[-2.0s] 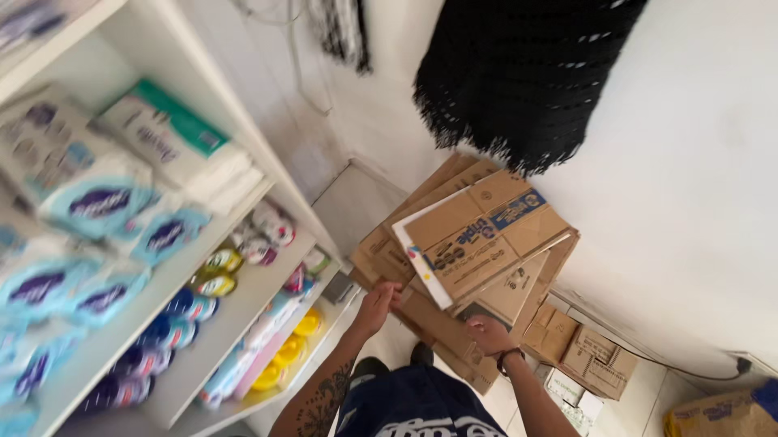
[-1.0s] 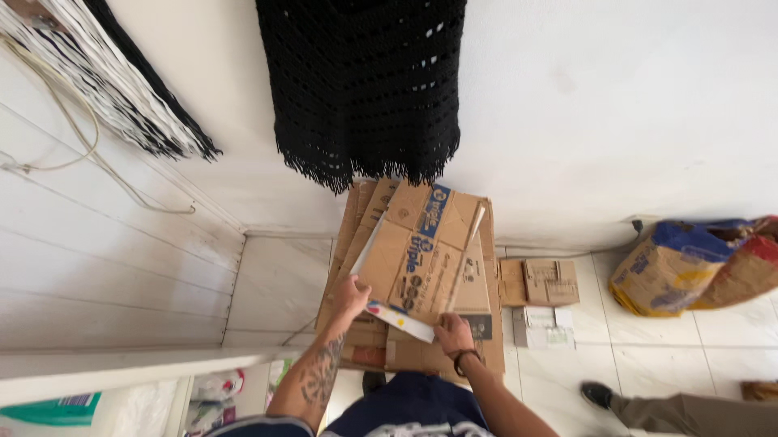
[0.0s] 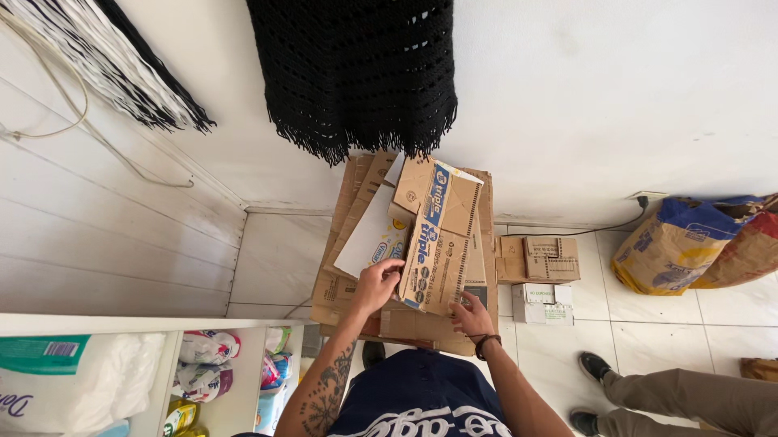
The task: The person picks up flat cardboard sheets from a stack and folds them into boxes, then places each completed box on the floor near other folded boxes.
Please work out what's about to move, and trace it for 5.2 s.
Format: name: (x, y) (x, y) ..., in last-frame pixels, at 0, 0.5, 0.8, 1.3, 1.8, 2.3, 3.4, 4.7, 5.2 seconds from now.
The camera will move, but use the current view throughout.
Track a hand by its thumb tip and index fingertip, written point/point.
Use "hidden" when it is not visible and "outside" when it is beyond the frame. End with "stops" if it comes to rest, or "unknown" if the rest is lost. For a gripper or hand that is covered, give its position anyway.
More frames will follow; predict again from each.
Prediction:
brown cardboard box with blue 'triple' stripe: (434, 237) (436, 238) (425, 213) (433, 251) (426, 243) (442, 236) (428, 247) (431, 241) (440, 240)
left hand: (399, 276)/(406, 264) (405, 275)/(410, 272) (403, 286)/(412, 283) (391, 307)/(404, 291) (368, 258)/(375, 238) (402, 254)/(396, 242) (395, 276)/(379, 235) (374, 278)/(385, 255) (389, 286)/(398, 247)
right hand: (449, 302)/(462, 293) (450, 298)/(454, 300) (480, 249)/(477, 236) (447, 253)/(457, 222) (482, 291)/(484, 265) (505, 250)/(502, 231) (487, 332)/(459, 282) (452, 303)/(450, 271) (448, 269)/(483, 236)

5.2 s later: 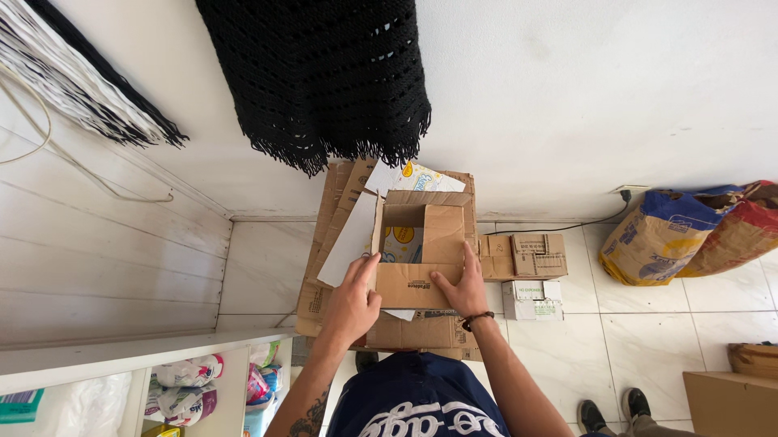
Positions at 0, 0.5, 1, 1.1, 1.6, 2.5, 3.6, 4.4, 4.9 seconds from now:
brown cardboard box with blue 'triple' stripe: (419, 249) (421, 249) (422, 249) (422, 247) (421, 251) (423, 256) (422, 259) (432, 226) (408, 265)
left hand: (371, 297)/(379, 256) (385, 297)/(390, 255) (380, 294)/(394, 254) (388, 296)/(402, 257) (409, 306)/(408, 275) (401, 227)/(434, 193) (400, 249)/(376, 224) (372, 281)/(377, 252) (370, 279)/(368, 274)
right hand: (432, 274)/(465, 239) (430, 275)/(452, 242) (432, 276)/(450, 245) (432, 274)/(449, 244) (415, 230)/(448, 211) (442, 228)/(455, 207) (442, 247)/(457, 238) (488, 274)/(487, 237) (442, 321)/(446, 274)

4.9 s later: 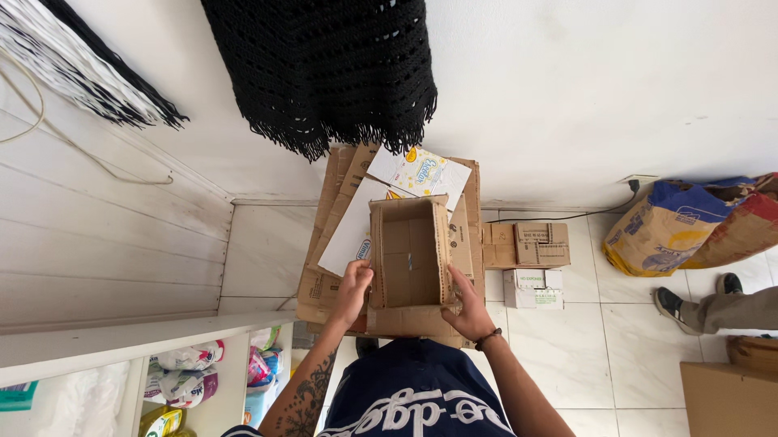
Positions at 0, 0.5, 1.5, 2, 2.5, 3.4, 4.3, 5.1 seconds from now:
brown cardboard box with blue 'triple' stripe: (410, 255) (411, 254) (413, 255) (412, 259) (411, 262) (410, 264) (421, 296) (491, 356)
left hand: (371, 268)/(368, 263) (376, 275)/(368, 245) (413, 283)/(403, 254) (394, 273)/(400, 255) (388, 264)/(421, 218) (399, 266)/(364, 226) (386, 298)/(378, 270) (455, 341)/(451, 300)
right hand: (442, 311)/(447, 264) (434, 299)/(433, 285) (407, 243)/(433, 223) (418, 241)/(437, 222) (434, 245)/(445, 224) (419, 249)/(453, 223) (457, 300)/(461, 269) (518, 391)/(530, 358)

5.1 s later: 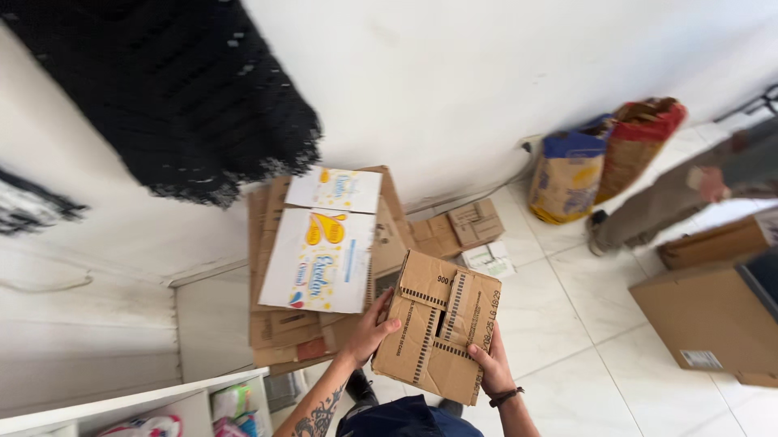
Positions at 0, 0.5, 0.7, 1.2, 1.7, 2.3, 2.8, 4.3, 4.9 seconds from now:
brown cardboard box with blue 'triple' stripe: (439, 324) (607, 373) (644, 365) (628, 264) (571, 203) (498, 192) (477, 212) (482, 216) (482, 216)
left hand: (399, 321)/(391, 289) (545, 340)/(543, 328) (563, 333)/(555, 332) (579, 259)/(559, 243) (518, 195)/(501, 206) (477, 198)/(460, 200) (457, 218)/(444, 219) (463, 227)/(447, 229) (539, 225)/(522, 226)
right hand: (471, 345)/(476, 314) (628, 407)/(633, 380) (654, 400)/(662, 382) (657, 295)/(651, 294) (608, 206)/(599, 207) (521, 194)/(519, 189) (495, 211)/(493, 207) (507, 222)/(508, 218) (543, 251)/(533, 246)

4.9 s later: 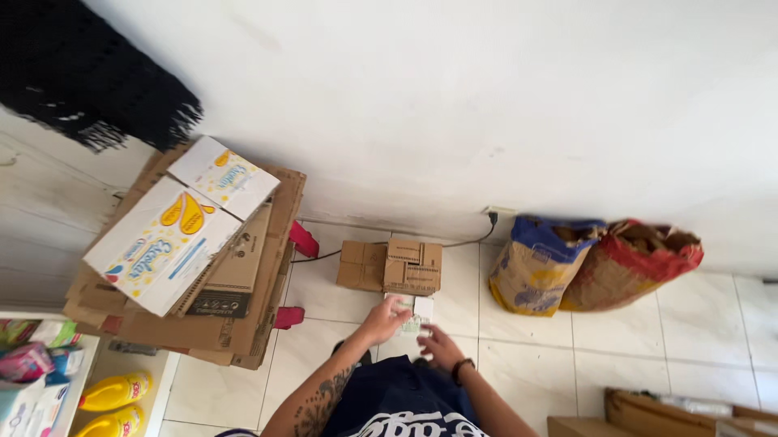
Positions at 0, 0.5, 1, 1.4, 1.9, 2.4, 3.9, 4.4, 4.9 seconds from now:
white cardboard box with yellow 'Escolar' print: (182, 222) (182, 222) (182, 222) (182, 222) (182, 222) (182, 222) (192, 242) (193, 239) (215, 241)
left hand: (412, 311)/(405, 302) (391, 342)/(389, 342) (315, 409)/(321, 408) outside (200, 409)/(209, 408) (143, 324)/(155, 322) (91, 272)/(105, 267) (89, 289)/(110, 271) (104, 307)/(127, 290)
right hand: (417, 338)/(418, 327) (433, 352)/(427, 338) (386, 374)/(382, 355) outside/(255, 431) (218, 396)/(217, 391) (215, 325)/(213, 322) (187, 260)/(217, 252) (181, 231)/(226, 232) (213, 262)/(223, 249)

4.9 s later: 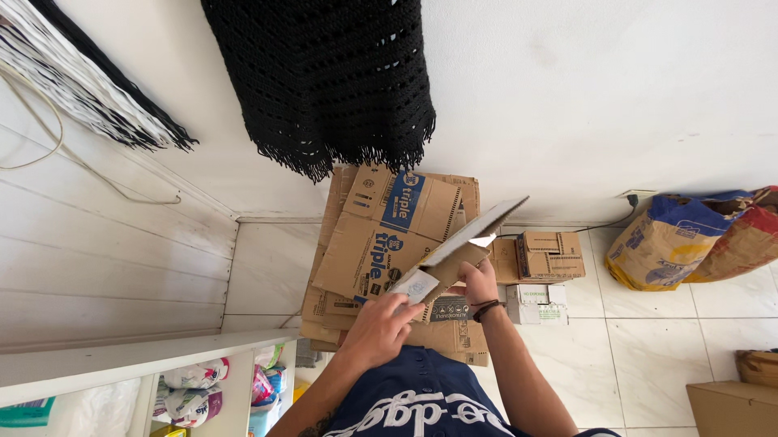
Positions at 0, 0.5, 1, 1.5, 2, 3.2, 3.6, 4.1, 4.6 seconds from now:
white cardboard box with yellow 'Escolar' print: (456, 252) (438, 261) (430, 256) (424, 273) (419, 271) (412, 256) (409, 263) (407, 254) (412, 261)
left hand: (405, 323)/(421, 306) (387, 293)/(396, 251) (385, 308)/(386, 289) (420, 344)/(422, 336) (385, 263)/(371, 223) (376, 209)/(394, 186) (364, 209)/(389, 181) (373, 206)/(391, 185) (400, 204)/(396, 180)
right hand: (461, 272)/(461, 259) (467, 284)/(467, 260) (473, 242)/(493, 211) (461, 285)/(448, 252) (463, 284)/(448, 252) (440, 277)/(442, 241) (451, 381)/(426, 326) (440, 329)/(447, 313) (416, 271)/(430, 244)

